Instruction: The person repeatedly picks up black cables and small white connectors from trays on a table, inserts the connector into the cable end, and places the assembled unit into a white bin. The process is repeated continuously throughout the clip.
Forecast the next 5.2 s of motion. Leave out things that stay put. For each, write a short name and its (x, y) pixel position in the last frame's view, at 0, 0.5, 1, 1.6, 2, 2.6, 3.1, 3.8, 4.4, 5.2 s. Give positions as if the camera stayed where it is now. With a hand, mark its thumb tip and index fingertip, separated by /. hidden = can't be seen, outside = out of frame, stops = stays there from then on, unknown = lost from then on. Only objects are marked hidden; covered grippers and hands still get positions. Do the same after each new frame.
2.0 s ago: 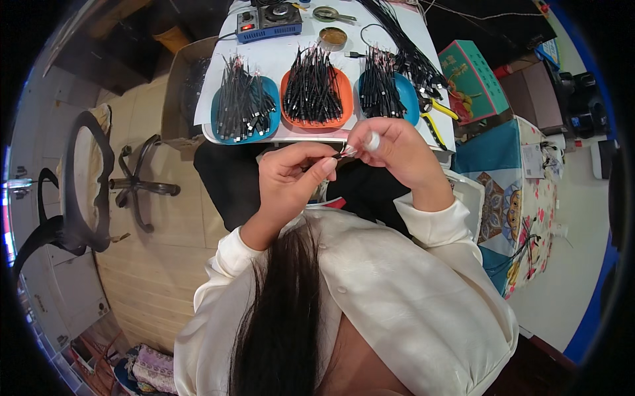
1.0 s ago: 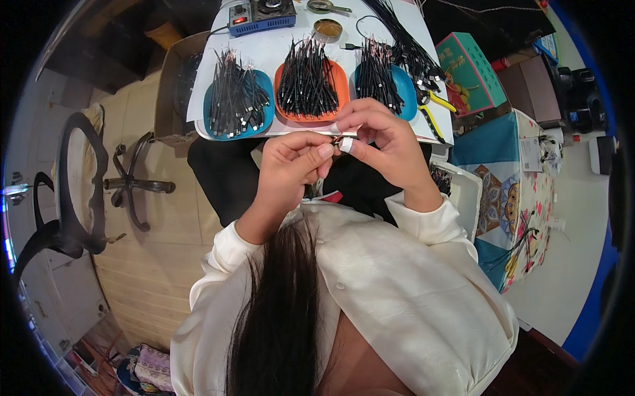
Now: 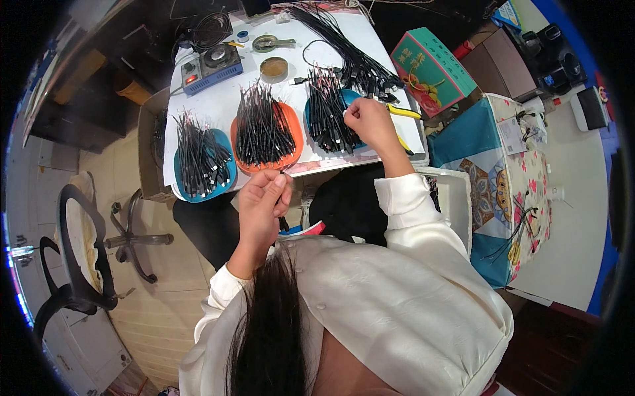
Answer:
black cable bundle: (279, 178) (275, 204) (291, 187) (285, 177) (290, 180) (311, 191) (289, 174) (271, 178) (263, 185) (203, 234)
long black USB cable: (305, 51) (305, 51) (305, 51) (305, 51) (305, 51) (305, 51) (305, 51) (307, 51) outside hidden
short black cable: (346, 119) (353, 126) (299, 189) hidden hidden hidden hidden hidden hidden hidden
left hand: (282, 176)/(288, 179) (271, 177)/(279, 177) (277, 159)/(285, 153) (286, 175)/(290, 160) (291, 179)/(297, 165) (310, 200)/(320, 192) (289, 179)/(298, 180) (272, 182)/(283, 181) (263, 186)/(275, 187) (177, 198)/(193, 199)
right hand: (346, 115)/(351, 117) (356, 120)/(362, 122) (303, 195)/(302, 191) (300, 164)/(298, 156) (309, 165)/(305, 156) (317, 175)/(301, 174) (361, 45)/(366, 43) (328, 69)/(330, 65) outside (359, 197)/(331, 156)

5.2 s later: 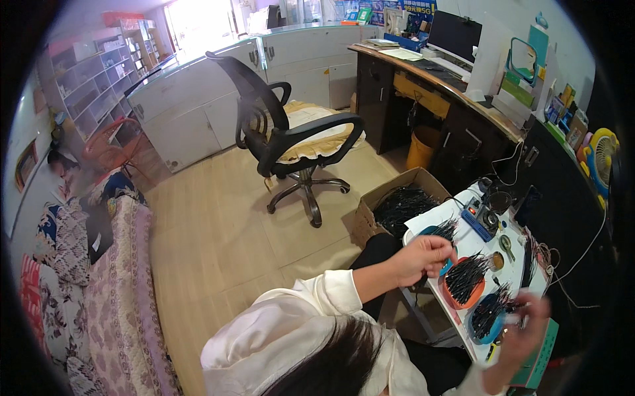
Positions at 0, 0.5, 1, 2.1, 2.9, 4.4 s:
black cable bundle: (429, 269) (443, 281) (456, 288) (467, 297) (470, 300) (464, 315)
left hand: (450, 247)/(452, 257) (446, 280)/(447, 289) (452, 290)/(453, 298) (473, 293)/(478, 294) (469, 301)/(475, 304) (462, 314)/(464, 322)

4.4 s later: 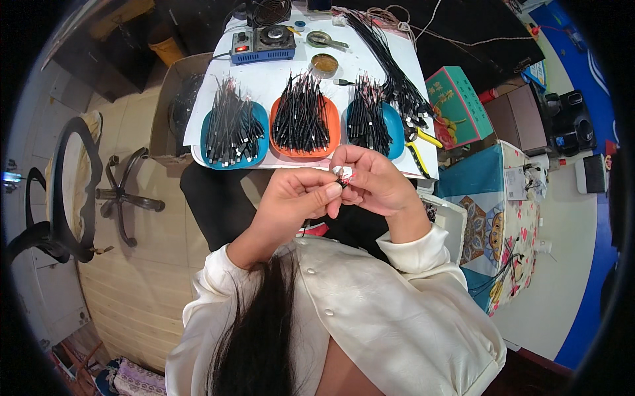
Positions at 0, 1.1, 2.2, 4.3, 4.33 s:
black cable bundle: (338, 184) (307, 216) (314, 208) (321, 217) (321, 217)
left hand: (335, 187)/(348, 188) (324, 185)/(332, 190) (320, 203)/(326, 212) (323, 219)/(326, 215) (323, 219)/(325, 215)
right hand: (351, 170)/(339, 172) (330, 178)/(340, 178) (347, 204)/(341, 191) (344, 215)/(342, 204) (343, 214)/(341, 204)

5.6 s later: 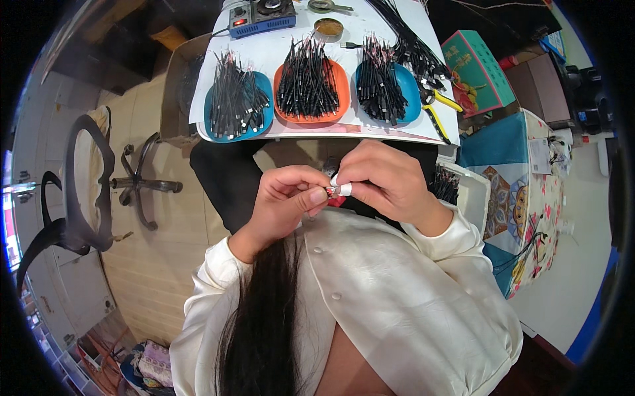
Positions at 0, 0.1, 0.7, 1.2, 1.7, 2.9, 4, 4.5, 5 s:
black cable bundle: (326, 192) (326, 193) (325, 188) (323, 189) (328, 203) (317, 68) (301, 36) (263, 15) (256, 11)
left hand: (322, 194)/(331, 188) (324, 196)/(332, 190) (319, 186)/(328, 182) (318, 188)/(327, 185) (325, 185)/(340, 187) (308, 75)/(310, 64) (306, 38)/(306, 34) (264, 17)/(263, 15) (256, 11)/(254, 10)
right hand: (347, 190)/(342, 177) (346, 189)/(345, 180) (349, 188)/(344, 174) (352, 178)/(344, 169) (352, 188)/(349, 182) (378, 138)/(380, 125) (358, 159)/(353, 152) (355, 159)/(351, 151) (353, 157)/(349, 149)

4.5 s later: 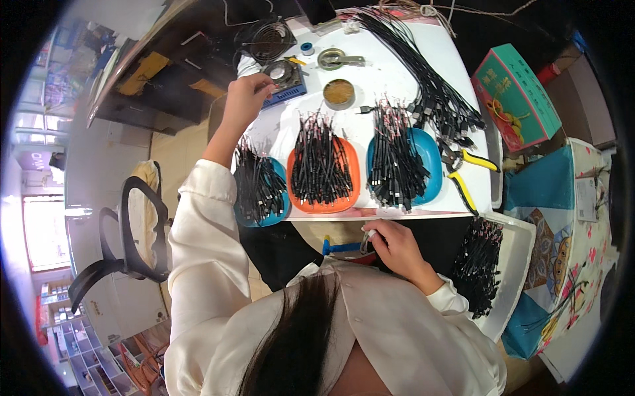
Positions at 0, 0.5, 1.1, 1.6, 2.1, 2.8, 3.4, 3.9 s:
black cable bundle: (272, 85) (267, 76) (266, 71) (338, 253) (528, 353) hidden hidden hidden
short black cable: hidden hidden hidden hidden hidden hidden (252, 178) (265, 233)
short black cable: hidden hidden hidden hidden hidden hidden (343, 161) (322, 222)
left hand: (272, 87)/(272, 84) (267, 77)/(265, 76) (267, 74)/(264, 72) (345, 257)/(347, 242) (435, 274)/(448, 253) (268, 190)/(266, 189) (258, 167)/(255, 166) (253, 196)/(262, 192)
right hand: (373, 236)/(370, 229) (373, 234)/(368, 226) (374, 235)/(371, 229) (355, 266)/(357, 228) (518, 356)/(512, 348) (479, 247)/(481, 249) (343, 153)/(356, 154) (318, 204)/(324, 200)

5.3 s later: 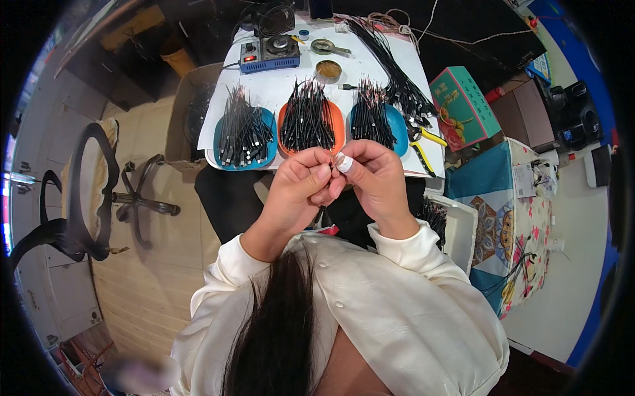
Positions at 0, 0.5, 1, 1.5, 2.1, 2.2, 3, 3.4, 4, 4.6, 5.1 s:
short black cable: (326, 178) (329, 181) (328, 179) (326, 178) (328, 188) (327, 188) (331, 188) (332, 193) (316, 172) (342, 165) (342, 154)
short black cable: (330, 178) (332, 181) (329, 196) (328, 197) (328, 201) (329, 205) (336, 185) (332, 193) (316, 182) (342, 165) (342, 154)
short black cable: hidden hidden hidden hidden hidden hidden hidden hidden (389, 127) (346, 161) (346, 149)
left hand: (324, 165)/(333, 164) (328, 172)/(336, 171) (324, 168)/(330, 166) (322, 167)/(327, 164) (322, 178)/(331, 176) (321, 177)/(330, 173) (331, 181)/(340, 174) (335, 185)/(337, 184) (316, 150)/(325, 153) (340, 139)/(353, 136) (341, 150)/(350, 149)
right hand: (342, 164)/(338, 158) (344, 169)/(337, 159) (341, 164)/(338, 156) (338, 165)/(335, 155) (340, 173)/(337, 166) (340, 170)/(337, 164) (339, 174)/(339, 169) (346, 171)/(333, 163) (388, 116)/(392, 117) (350, 165)/(358, 157) (359, 148)/(361, 139)

